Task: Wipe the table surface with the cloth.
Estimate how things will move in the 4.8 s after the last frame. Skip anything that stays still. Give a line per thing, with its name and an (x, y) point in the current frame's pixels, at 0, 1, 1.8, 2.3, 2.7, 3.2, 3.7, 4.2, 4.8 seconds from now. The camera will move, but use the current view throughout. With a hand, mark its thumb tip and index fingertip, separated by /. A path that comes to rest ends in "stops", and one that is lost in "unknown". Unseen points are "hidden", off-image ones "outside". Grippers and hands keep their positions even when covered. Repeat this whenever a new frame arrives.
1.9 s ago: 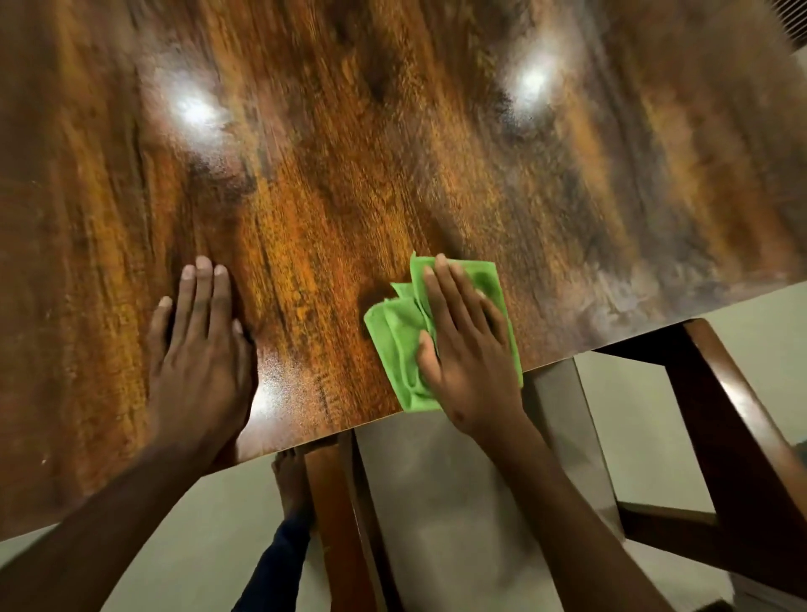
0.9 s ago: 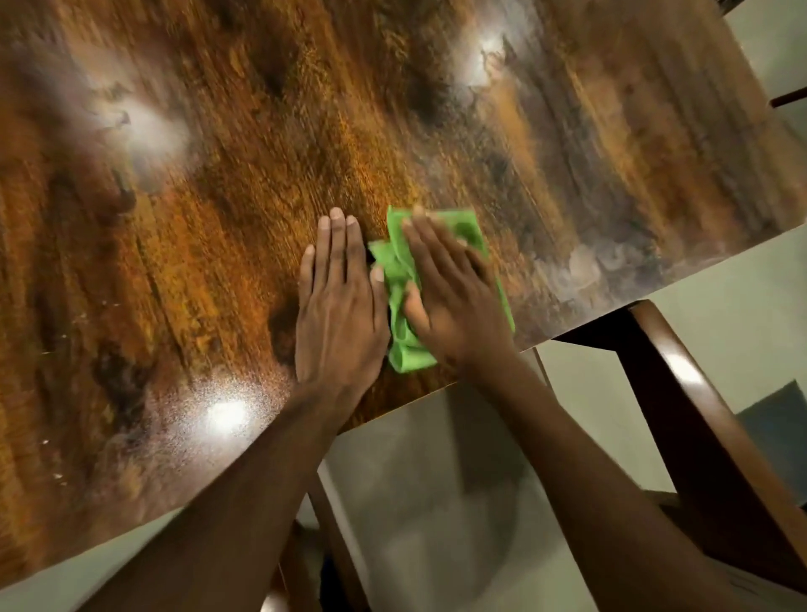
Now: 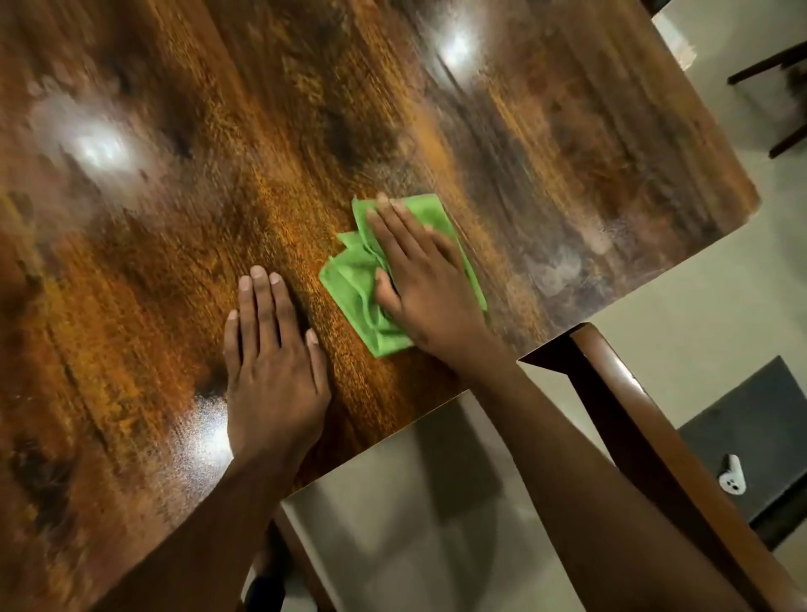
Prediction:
green cloth: (401, 273) (468, 300) stops
left hand: (307, 332)/(266, 278) (309, 336)/(270, 282) outside/(520, 538) unknown
right hand: (376, 271)/(376, 209) (451, 297)/(451, 239) outside unknown

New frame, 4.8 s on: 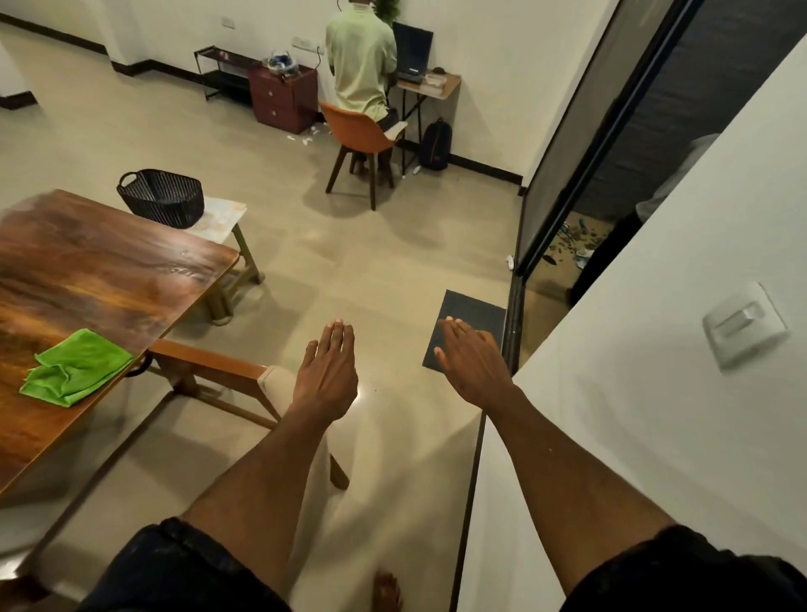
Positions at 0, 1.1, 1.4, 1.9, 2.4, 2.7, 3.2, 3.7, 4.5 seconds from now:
left hand: (348, 363)/(342, 321) (327, 286)/(311, 263) (306, 255)/(287, 233) (265, 292)/(231, 277) (227, 288)/(185, 276) (199, 293)/(157, 289) (136, 281)/(100, 318) (39, 369)/outside (24, 378)/outside
right hand: (439, 348)/(445, 325) (391, 247)/(389, 236) (362, 226)/(356, 217) (305, 240)/(291, 231) (254, 227)/(239, 220) (228, 234)/(211, 228) (165, 270)/(143, 271) (71, 357)/(47, 346) (67, 356)/(53, 338)

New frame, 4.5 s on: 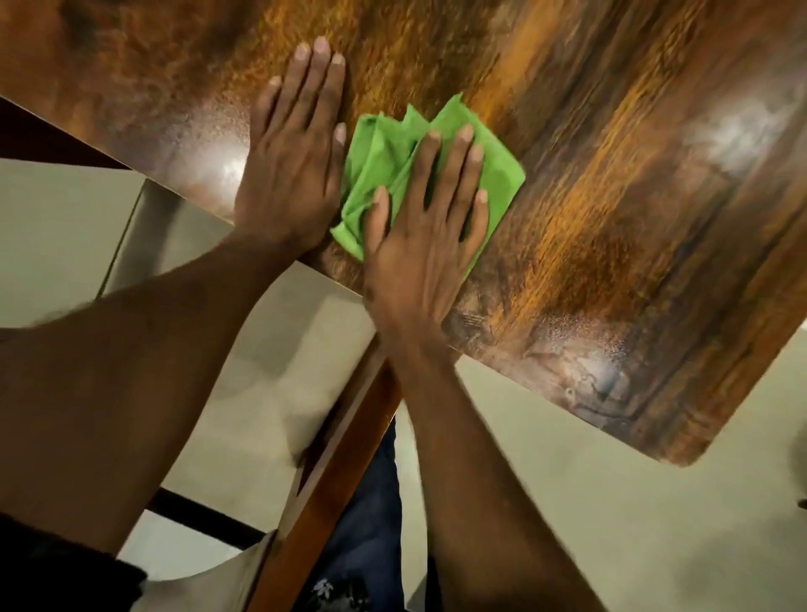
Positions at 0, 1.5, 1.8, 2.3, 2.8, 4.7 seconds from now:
green cloth: (425, 189) (472, 165) (442, 233) (480, 280) (539, 289) outside
left hand: (337, 120)/(328, 47) (388, 123)/(384, 52) (377, 139)/(387, 48) (376, 124)/(393, 39) (379, 140)/(388, 49) (472, 48)/outside
right hand: (391, 188)/(450, 139) (442, 137)/(513, 88) (417, 220)/(487, 171) (462, 273)/(532, 227) (529, 275)/(593, 228) outside

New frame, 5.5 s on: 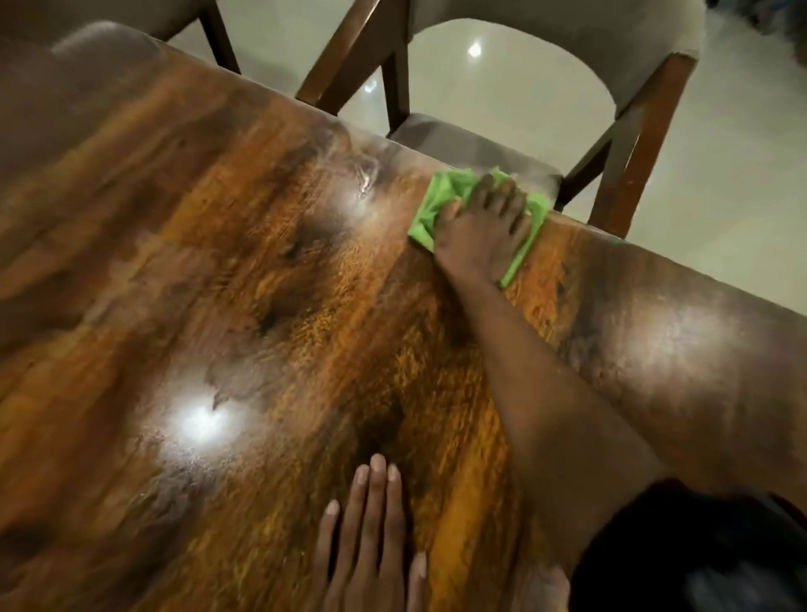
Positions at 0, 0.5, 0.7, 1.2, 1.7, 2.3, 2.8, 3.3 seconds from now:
green cloth: (479, 223) (374, 207) (483, 274) outside outside outside outside outside
left hand: (418, 547)/(391, 481) (398, 559)/(372, 487) (420, 557)/(391, 478) outside/(403, 545) outside outside outside outside
right hand: (455, 201)/(495, 176) (349, 198)/(364, 161) (463, 261)/(486, 226) outside/(458, 598) outside outside outside outside

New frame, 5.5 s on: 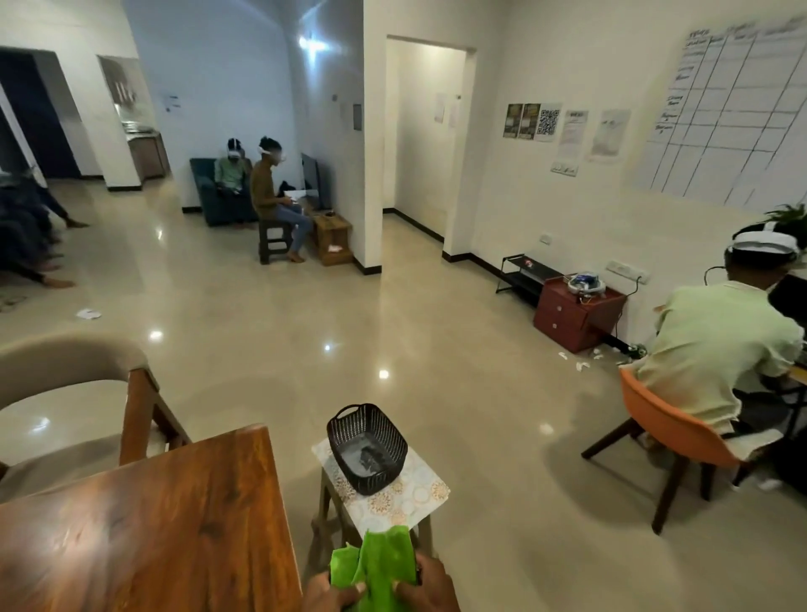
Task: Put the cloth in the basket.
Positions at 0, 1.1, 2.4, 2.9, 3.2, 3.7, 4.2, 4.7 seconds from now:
green cloth: (376, 570) (422, 484) (399, 391) (369, 399) (363, 417) (361, 437) (363, 440) (365, 421)
right hand: (397, 594)/(398, 550) (432, 491)/(434, 484) (404, 382)/(403, 391) (376, 394)/(377, 398) (370, 421)/(367, 416) (373, 443)/(370, 440) (381, 447)/(377, 441) (395, 427)/(397, 416)

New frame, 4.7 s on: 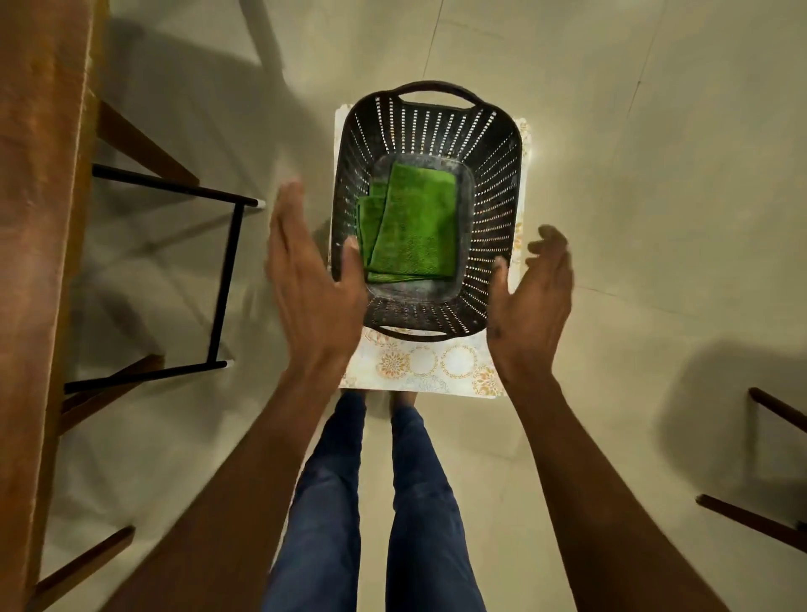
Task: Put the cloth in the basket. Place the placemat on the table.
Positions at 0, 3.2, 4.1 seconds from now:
black plastic basket: (425, 211) (431, 254) hidden
right hand: (506, 259)/(541, 230) (482, 304)/(527, 288) unknown

